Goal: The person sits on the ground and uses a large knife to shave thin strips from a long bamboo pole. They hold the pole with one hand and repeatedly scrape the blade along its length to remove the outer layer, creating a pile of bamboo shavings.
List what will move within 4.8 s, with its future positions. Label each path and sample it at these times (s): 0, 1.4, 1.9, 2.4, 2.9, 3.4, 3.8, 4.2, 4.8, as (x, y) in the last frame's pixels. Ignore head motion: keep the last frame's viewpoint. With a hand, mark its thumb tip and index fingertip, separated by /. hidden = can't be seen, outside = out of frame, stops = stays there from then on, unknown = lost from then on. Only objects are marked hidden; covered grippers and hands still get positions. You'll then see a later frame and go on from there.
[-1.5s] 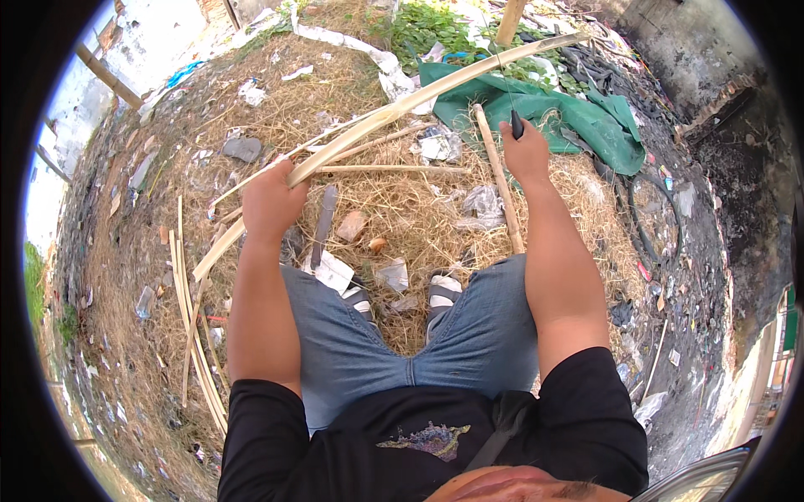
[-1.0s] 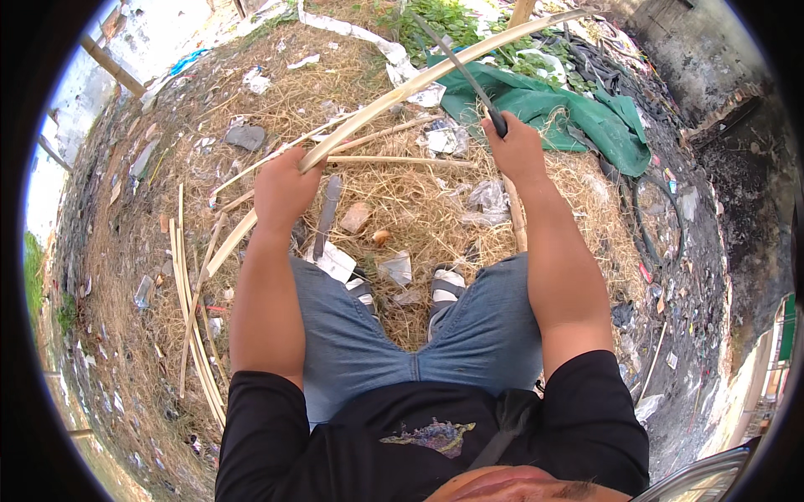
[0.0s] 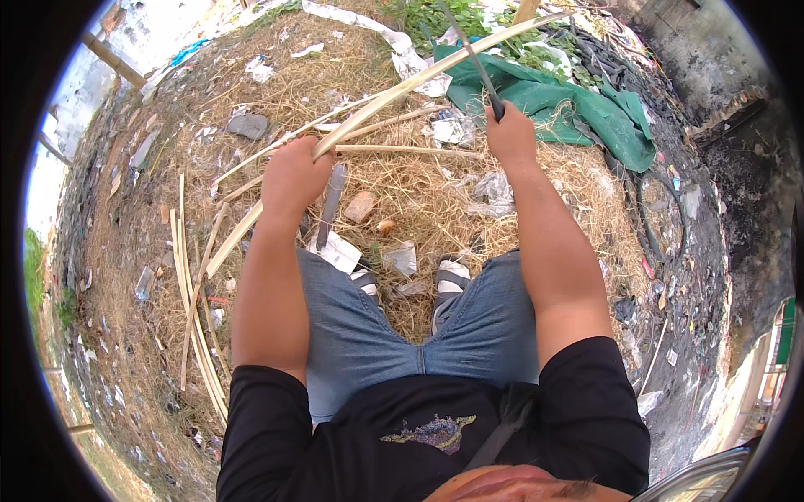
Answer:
long split bamboo strip: (374, 105) (392, 102) (393, 104) (402, 136) (399, 116) (413, 125) (393, 107) (378, 105) (379, 111)
large black-handled knife: (472, 55) (501, 62) (429, 78) (541, 59) (488, 67) (541, 64) (446, 57) (426, 70) (415, 85)
left hand: (331, 149)/(318, 158) (312, 156)/(300, 159) (323, 153)/(309, 159) (348, 157)/(322, 165) (339, 152)/(315, 155) (350, 155)/(331, 157) (331, 152)/(318, 162) (324, 149)/(308, 168) (340, 141)/(320, 159)
right hand: (485, 114)/(492, 116) (507, 111)/(515, 119) (474, 117)/(487, 120) (505, 89)/(498, 107) (478, 112)/(466, 114) (502, 92)/(483, 90) (467, 117)/(483, 119) (467, 117)/(480, 120) (467, 128)/(473, 124)

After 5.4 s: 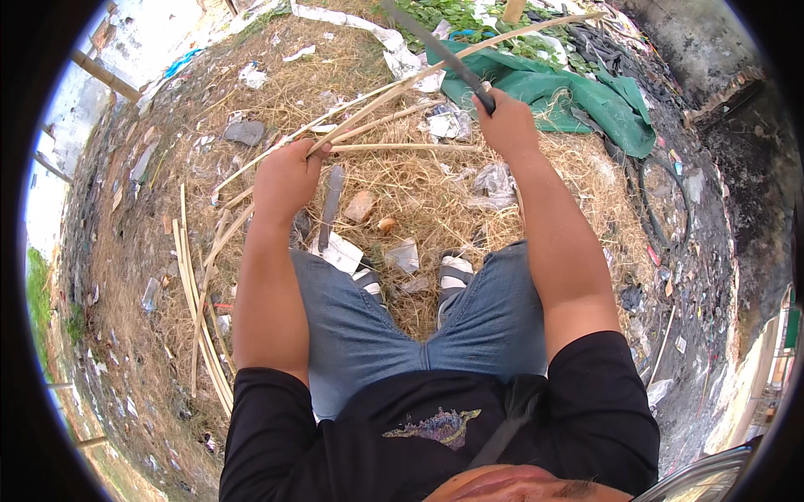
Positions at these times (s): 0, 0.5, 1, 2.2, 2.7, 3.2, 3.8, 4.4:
large black-handled knife: (442, 51) (497, 53) (454, 57) (370, 104) (432, 57) (407, 85) (475, 53) (414, 86)
left hand: (329, 144)/(315, 157) (324, 148)/(310, 165) (325, 153)/(312, 172) (344, 156)/(314, 166) (337, 150)/(314, 164) (337, 159)/(322, 169) (322, 163)/(316, 166) (327, 168)/(321, 167)
right hand: (476, 101)/(483, 106) (501, 102)/(505, 109) (482, 104)/(495, 110) (437, 132)/(443, 127) (468, 106)/(477, 108) (464, 119)/(472, 113) (488, 101)/(499, 110) (467, 114)/(478, 114)

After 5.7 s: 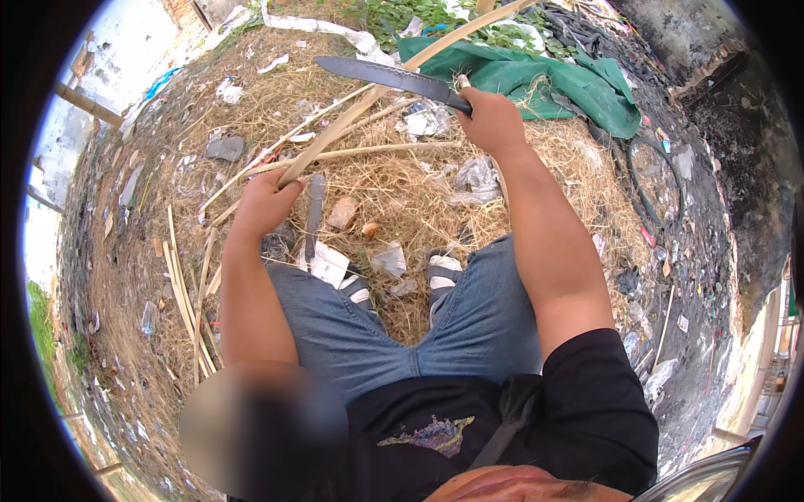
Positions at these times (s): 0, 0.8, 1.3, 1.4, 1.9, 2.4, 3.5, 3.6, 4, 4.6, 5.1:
long split bamboo strip: (347, 119) (359, 125) (349, 115) (349, 118) (347, 114) (351, 116) (320, 128) (324, 121) (346, 127) (346, 112) (341, 119)
large black-handled knife: (397, 79) (443, 49) (442, 45) (375, 89) (391, 72) (389, 79) (342, 113) (338, 120) (360, 103) (396, 61) (402, 58)
left hand: (300, 180)/(296, 181) (315, 179)/(301, 186) (312, 178)/(301, 175) (315, 174)/(304, 176) (314, 171)/(299, 181) (316, 176)/(303, 177) (315, 171)/(301, 178) (315, 172)/(300, 179) (323, 177)/(300, 185) (308, 158)/(292, 167) (300, 162)/(283, 178)
right hand: (462, 103)/(469, 103) (462, 102)/(474, 110) (467, 99)/(474, 104) (435, 120)/(444, 115) (437, 110)/(453, 111) (438, 113)/(452, 115) (406, 129)/(415, 123) (407, 129)/(416, 122) (414, 126)/(429, 123) (434, 109)/(446, 110) (445, 108)/(453, 106)

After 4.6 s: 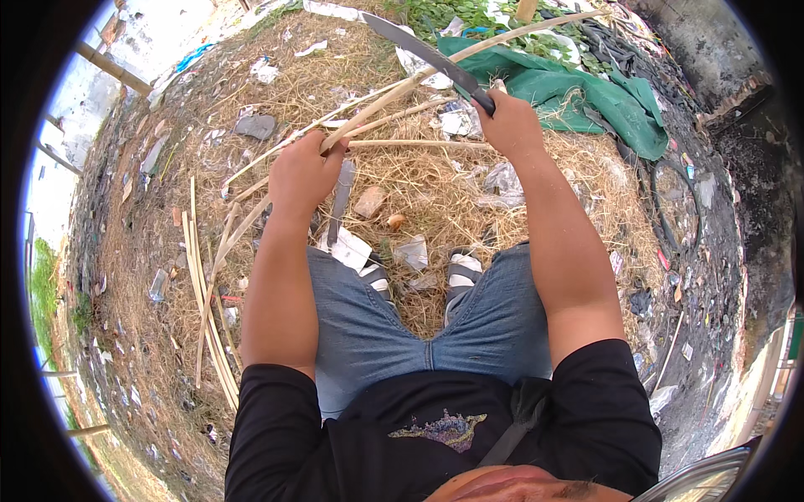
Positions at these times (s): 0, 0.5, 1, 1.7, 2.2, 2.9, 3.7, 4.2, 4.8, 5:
long split bamboo strip: (381, 103) (375, 110) (378, 119) (370, 112) (376, 120) (381, 121) (379, 99) (377, 104) (384, 116) (380, 115)
large black-handled knife: (433, 58) (439, 56) (418, 71) (402, 85) (461, 58) (404, 91) (507, 39) (416, 88) (428, 72) (436, 57)
left hand: (340, 144)/(322, 152) (331, 148)/(313, 162) (347, 164)/(327, 170) (350, 157)/(326, 166) (346, 164)/(326, 169) (351, 164)/(330, 170) (333, 160)/(316, 163) (341, 156)/(324, 165) stops
right hand: (467, 108)/(478, 110) (478, 108)/(485, 107) (471, 108)/(481, 109) (456, 123)/(462, 120) (484, 107)/(494, 112) (465, 120)/(473, 118) (508, 99)/(514, 104) (472, 121)/(474, 117) (470, 117)/(477, 117) (486, 106)/(494, 108)

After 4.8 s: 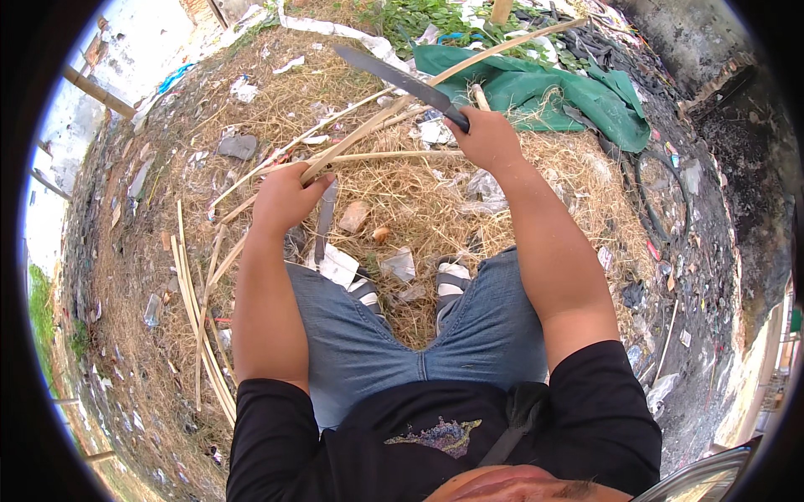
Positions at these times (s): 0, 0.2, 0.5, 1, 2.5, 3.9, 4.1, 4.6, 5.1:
long split bamboo strip: (366, 129) (362, 129) (364, 124) (352, 120) (388, 143) (276, 92) (224, 141) (152, 225) (168, 174)
large black-handled knife: (408, 83) (415, 67) (447, 66) (444, 54) (537, 84) (495, 106) (456, 125) (429, 124) (370, 134)
left hand: (330, 179)/(312, 185) (327, 176)/(307, 185) (326, 177)/(309, 183) (325, 173)/(309, 180) (351, 203)/(332, 200) (93, 125)/(129, 78) (57, 153)/(96, 122) unknown
right hand: (452, 126)/(460, 125) (468, 113)/(476, 115) (472, 116)/(482, 122) (473, 111)/(482, 112) (499, 84)/(492, 87) (474, 119)/(473, 133) (460, 161)/(476, 170) (443, 155)/(455, 155) (400, 194)/(411, 198)

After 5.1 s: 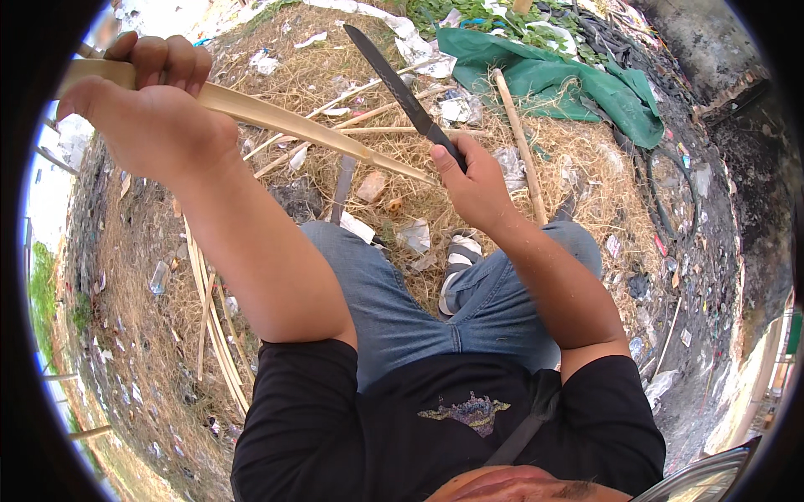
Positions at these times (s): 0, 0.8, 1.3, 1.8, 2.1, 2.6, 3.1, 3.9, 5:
long split bamboo strip: (220, 100) (225, 114) (222, 111) (219, 108) (217, 111) (214, 111) (211, 116) (206, 122) (213, 129)
large black-handled knife: (406, 98) (369, 103) (355, 140) (364, 133) (362, 114) (361, 142) (341, 125) (346, 130) (371, 165)
right hand: (432, 154)/(440, 162) (403, 174)/(405, 177) (398, 176)/(403, 191) (398, 172)/(399, 189) (392, 175)/(396, 190) (392, 178)/(398, 192) (371, 174)/(376, 190) (376, 178)/(382, 193) (383, 181)/(388, 195)

